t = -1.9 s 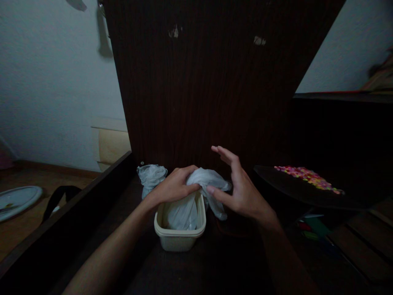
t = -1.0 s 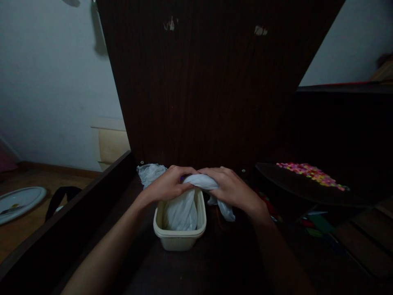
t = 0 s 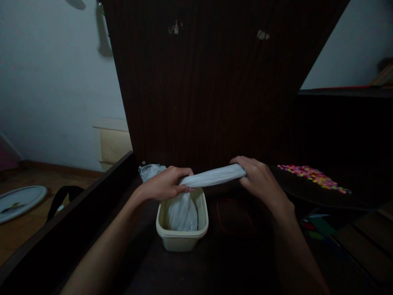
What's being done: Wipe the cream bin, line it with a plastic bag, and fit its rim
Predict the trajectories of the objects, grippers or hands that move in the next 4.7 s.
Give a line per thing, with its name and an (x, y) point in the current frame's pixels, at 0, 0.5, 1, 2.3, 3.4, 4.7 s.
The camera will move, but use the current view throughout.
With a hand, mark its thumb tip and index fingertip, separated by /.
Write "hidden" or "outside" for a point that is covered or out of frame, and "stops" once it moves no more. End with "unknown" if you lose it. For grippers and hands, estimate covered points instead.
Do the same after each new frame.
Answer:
white plastic bag: (189, 194) (199, 189) (195, 193) (194, 191) (192, 198) (191, 195)
left hand: (192, 190)/(190, 189) (208, 198)/(212, 167) (197, 191)/(194, 194) (204, 186)/(192, 190) (210, 193)/(200, 191) (203, 188)/(203, 194)
right hand: (244, 175)/(229, 168) (229, 182)/(219, 181) (217, 191)/(209, 191) (232, 171)/(218, 166) (225, 180)/(219, 184) (232, 178)/(224, 183)

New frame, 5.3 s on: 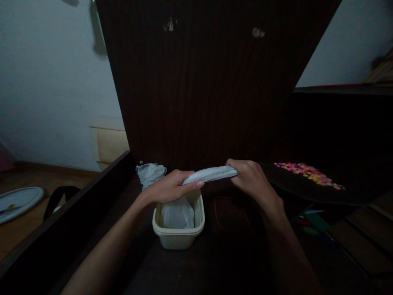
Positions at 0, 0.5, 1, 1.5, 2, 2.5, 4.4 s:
white plastic bag: (187, 193) (186, 198) (186, 198) (185, 198) (184, 201) (189, 200) (190, 219)
left hand: (204, 184)/(199, 190) (201, 177)/(194, 189) (200, 175)/(194, 187) (202, 176)/(195, 188) (204, 184)/(198, 191) (199, 181)/(194, 179) (216, 215)/(209, 206)
right hand: (234, 174)/(230, 176) (237, 175)/(229, 176) (233, 176)/(224, 173) (213, 180)/(209, 156) (204, 175)/(194, 177) (197, 180)/(205, 196) (194, 178)/(197, 172)

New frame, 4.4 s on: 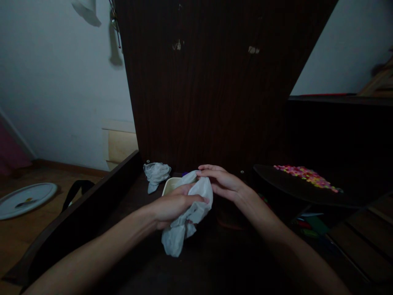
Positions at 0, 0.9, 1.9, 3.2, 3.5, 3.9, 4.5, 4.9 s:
white plastic bag: (192, 206) (184, 190) (184, 182) (186, 186) stops
left hand: (213, 202)/(208, 197) (171, 185)/(180, 183) (173, 158)/(183, 148) (195, 169)/(197, 173) (197, 177)/(199, 177) (195, 181)/(197, 180) (192, 167)/(193, 172) (190, 166)/(192, 163)
right hand: (195, 173)/(198, 169) (200, 187)/(199, 171) (185, 177)/(194, 172) (189, 180)/(202, 176) (194, 180)/(202, 173) (194, 176)/(199, 170) stops

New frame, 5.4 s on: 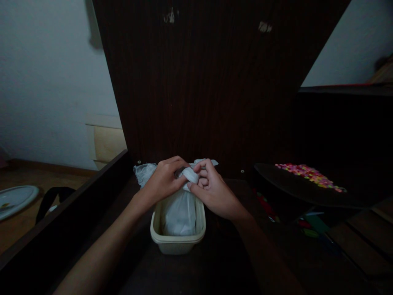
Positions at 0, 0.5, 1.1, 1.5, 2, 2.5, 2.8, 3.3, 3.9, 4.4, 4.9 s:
left hand: (186, 175)/(192, 173) (192, 174)/(186, 161) (190, 178)/(187, 164) (184, 179)/(188, 172) (186, 177)/(190, 177) (189, 181)/(185, 162) (190, 187)/(189, 166) (190, 189)/(193, 166) (191, 181)/(187, 161) (192, 186)/(189, 170) (188, 178)/(187, 167)
right hand: (189, 185)/(194, 173) (193, 181)/(185, 174) (194, 174)/(189, 176) (192, 175)/(188, 179) (193, 178)/(190, 177) (195, 176)/(194, 170) (196, 175)/(192, 172) (194, 175)/(191, 173) (196, 180)/(190, 171) (195, 177)/(191, 172) (192, 178)/(195, 172)

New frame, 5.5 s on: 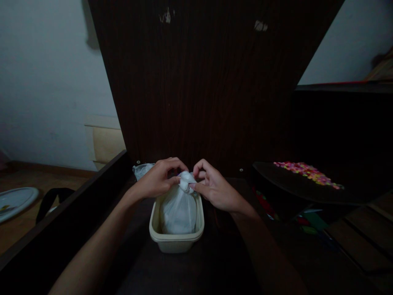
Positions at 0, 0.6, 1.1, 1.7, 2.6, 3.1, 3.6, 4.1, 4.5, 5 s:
left hand: (186, 178)/(188, 177) (186, 176)/(187, 175) (190, 178)/(188, 174) (184, 177)/(189, 171) (187, 176)/(185, 173) (186, 174)/(185, 170) (188, 176)/(189, 172) (194, 176)/(192, 173) (188, 169)/(190, 170) (184, 164)/(186, 168)
right hand: (189, 186)/(194, 177) (194, 178)/(195, 172) (195, 175)/(198, 168) (189, 176)/(198, 172) (193, 174)/(196, 171) (193, 170)/(200, 166) (195, 170)/(205, 167) (193, 169)/(202, 170) (191, 172)/(189, 170) (196, 175)/(187, 177)

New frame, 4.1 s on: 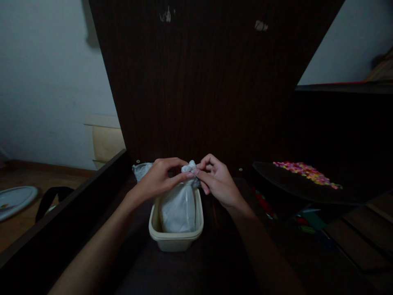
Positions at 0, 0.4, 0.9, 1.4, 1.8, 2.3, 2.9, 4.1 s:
left hand: (194, 175)/(192, 172) (187, 169)/(189, 170) (184, 164)/(186, 168) (189, 166)/(187, 166) (191, 174)/(186, 172) (186, 164)/(185, 166) (182, 171)/(181, 171) (177, 160)/(179, 163)
right hand: (192, 168)/(202, 169) (191, 172)/(189, 170) (196, 174)/(187, 176) (193, 172)/(194, 177) (192, 176)/(197, 175) (197, 177)/(197, 173) (196, 177)/(194, 174) (194, 175)/(189, 181)

